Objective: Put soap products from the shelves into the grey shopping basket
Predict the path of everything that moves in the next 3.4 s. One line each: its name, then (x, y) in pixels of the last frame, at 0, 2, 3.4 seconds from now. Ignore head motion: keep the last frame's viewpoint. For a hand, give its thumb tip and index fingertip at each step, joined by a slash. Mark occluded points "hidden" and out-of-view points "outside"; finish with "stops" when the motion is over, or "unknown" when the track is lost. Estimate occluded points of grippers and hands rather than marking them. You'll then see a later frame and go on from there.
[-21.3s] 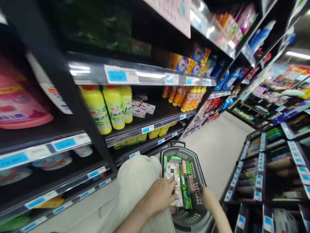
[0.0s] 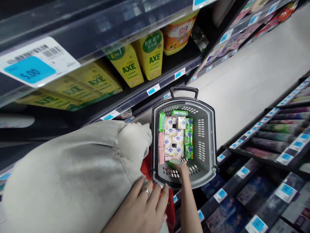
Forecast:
green soap bar: (175, 163) hidden (188, 161)
left hand: (168, 206)/(166, 189) (166, 210)/(166, 188) (162, 202)/(166, 189)

